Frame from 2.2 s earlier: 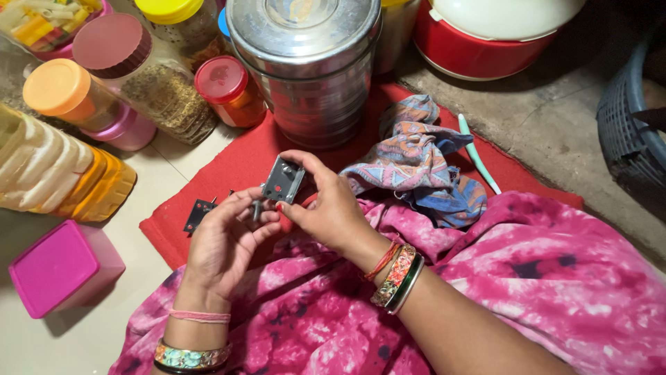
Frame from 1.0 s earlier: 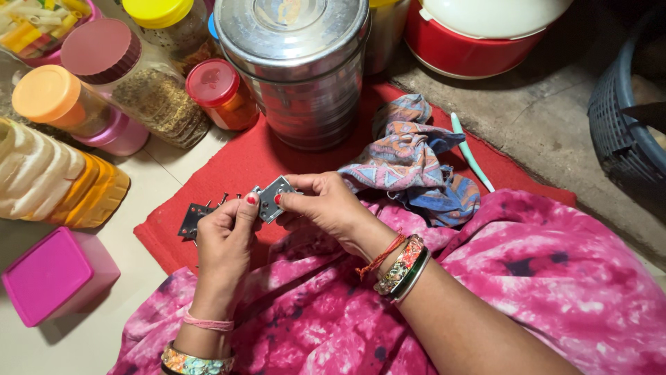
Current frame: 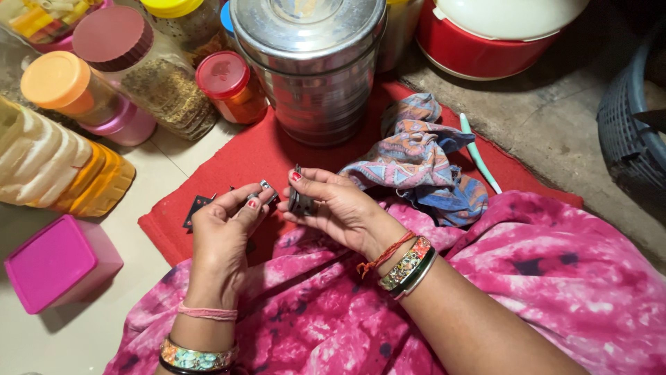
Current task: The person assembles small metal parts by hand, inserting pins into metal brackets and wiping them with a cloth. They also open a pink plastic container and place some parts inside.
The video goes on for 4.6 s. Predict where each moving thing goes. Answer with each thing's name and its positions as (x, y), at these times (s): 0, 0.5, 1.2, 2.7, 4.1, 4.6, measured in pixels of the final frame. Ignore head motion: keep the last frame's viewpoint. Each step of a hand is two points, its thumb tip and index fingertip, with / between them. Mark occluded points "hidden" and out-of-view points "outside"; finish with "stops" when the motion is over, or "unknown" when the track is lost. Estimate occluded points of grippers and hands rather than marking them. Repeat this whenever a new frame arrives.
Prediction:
left hand: (255, 200)/(260, 187) (283, 197)/(280, 177) (289, 203)/(293, 186) (293, 203)/(295, 185) (278, 192)/(278, 205) (265, 186)/(279, 196)
right hand: (298, 178)/(292, 179) (305, 173)/(287, 173) (307, 166)/(292, 181) (304, 175)/(293, 189) (298, 177)/(292, 181) (297, 192)/(292, 181)

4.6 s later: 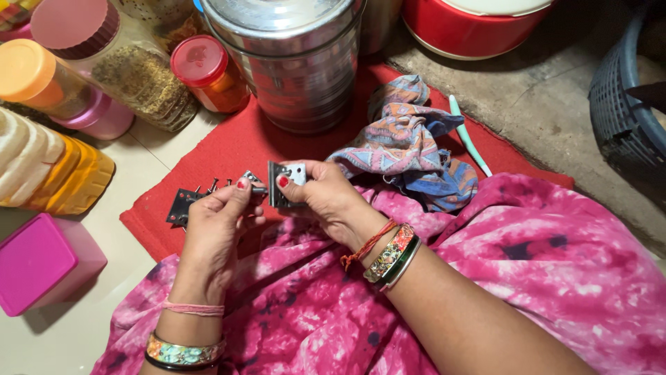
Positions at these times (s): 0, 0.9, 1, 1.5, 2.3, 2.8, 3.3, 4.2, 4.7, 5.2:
black and silver metal bracket: (285, 184) (292, 184) (289, 188) (271, 193) (269, 188) (264, 193) (276, 179) stops
left hand: (245, 178)/(261, 188) (272, 192)/(274, 198) (238, 173)/(262, 179) (251, 181)/(244, 183) (243, 174)/(249, 180) (238, 177)/(254, 195) (260, 193)/(262, 199) (265, 194)/(263, 197) (214, 183)/(226, 180) (238, 191)/(239, 181)
right hand: (281, 183)/(276, 171) (274, 175)/(279, 167) (281, 178)/(277, 166) (269, 187)/(255, 186) (271, 186)/(265, 182) (263, 193)/(256, 175) (279, 178)/(283, 165) (279, 173)/(277, 165) (282, 171)/(283, 161) (282, 173)/(286, 162)

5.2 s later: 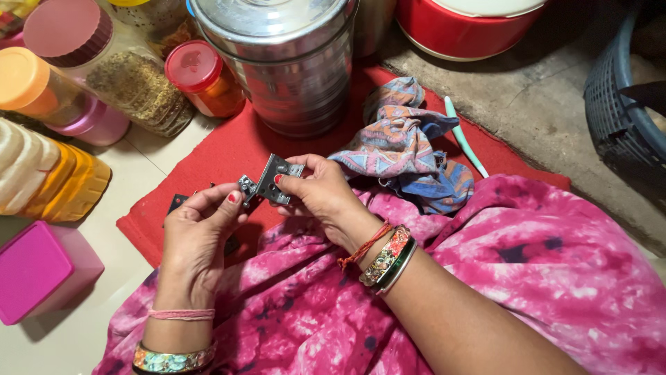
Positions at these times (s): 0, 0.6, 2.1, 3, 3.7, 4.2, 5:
black and silver metal bracket: (277, 180) (270, 189) (269, 193) stops
left hand: (236, 195)/(237, 185) (244, 196)/(248, 181) (244, 199)/(245, 181) (249, 208)/(249, 187) (242, 199)/(245, 186) (231, 199)/(236, 186) (238, 196)/(249, 188)
right hand: (280, 176)/(283, 165) (277, 189)/(267, 177) (274, 190)/(265, 184) stops

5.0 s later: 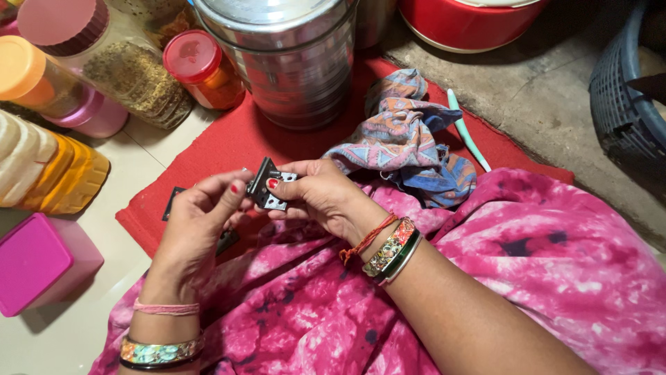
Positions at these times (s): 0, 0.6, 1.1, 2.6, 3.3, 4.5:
left hand: (239, 187)/(250, 180) (235, 197)/(242, 185) (245, 188)/(256, 192) (247, 202)/(250, 189) (245, 200)/(249, 190) (244, 180)/(259, 193)

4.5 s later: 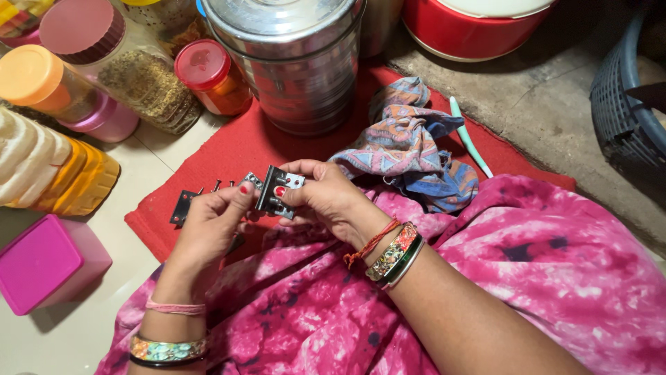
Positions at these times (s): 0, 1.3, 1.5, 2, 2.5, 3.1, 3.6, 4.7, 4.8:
black and silver metal bracket: (278, 193) (275, 196) (275, 196) (272, 190) (264, 197) (265, 195) stops
left hand: (250, 184)/(264, 197) (249, 206)/(259, 199) (254, 203)/(265, 204) (237, 180)/(255, 179) (244, 184)/(257, 192) (241, 181)/(259, 184) (243, 187)/(255, 186) (250, 186)/(255, 185) (252, 186)/(253, 185)
right hand: (283, 195)/(277, 175) (283, 199)/(278, 181) (280, 198)/(275, 180) (279, 191)/(278, 172) (268, 196)/(259, 176) (270, 186)/(266, 186) (274, 187)/(270, 186) (269, 181)/(260, 190) (270, 181)/(259, 190)

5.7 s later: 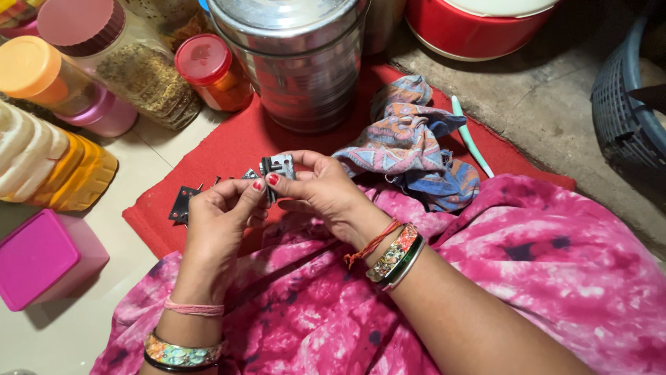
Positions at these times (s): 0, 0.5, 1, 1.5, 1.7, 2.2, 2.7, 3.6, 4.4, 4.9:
black and silver metal bracket: (275, 175) (281, 174) (272, 173) (279, 171) (275, 172) (267, 184) (266, 188) (266, 177) (249, 181) (259, 186)
left hand: (257, 185)/(263, 191) (266, 189)/(272, 193) (270, 192)/(276, 198) (266, 186)/(274, 190) (248, 179)/(258, 176) (247, 187)/(257, 185) (250, 185)/(263, 184) (252, 182)/(240, 188) (233, 181)/(232, 172) (243, 187)/(247, 171)
right hand: (273, 178)/(275, 158) (266, 191)/(274, 164) (263, 194)/(267, 161) (267, 187)/(273, 151) (266, 192)/(268, 149) (274, 177)/(270, 169) (276, 179)/(277, 176) (281, 175)/(277, 168) (262, 196)/(252, 169) (262, 195)/(249, 183)

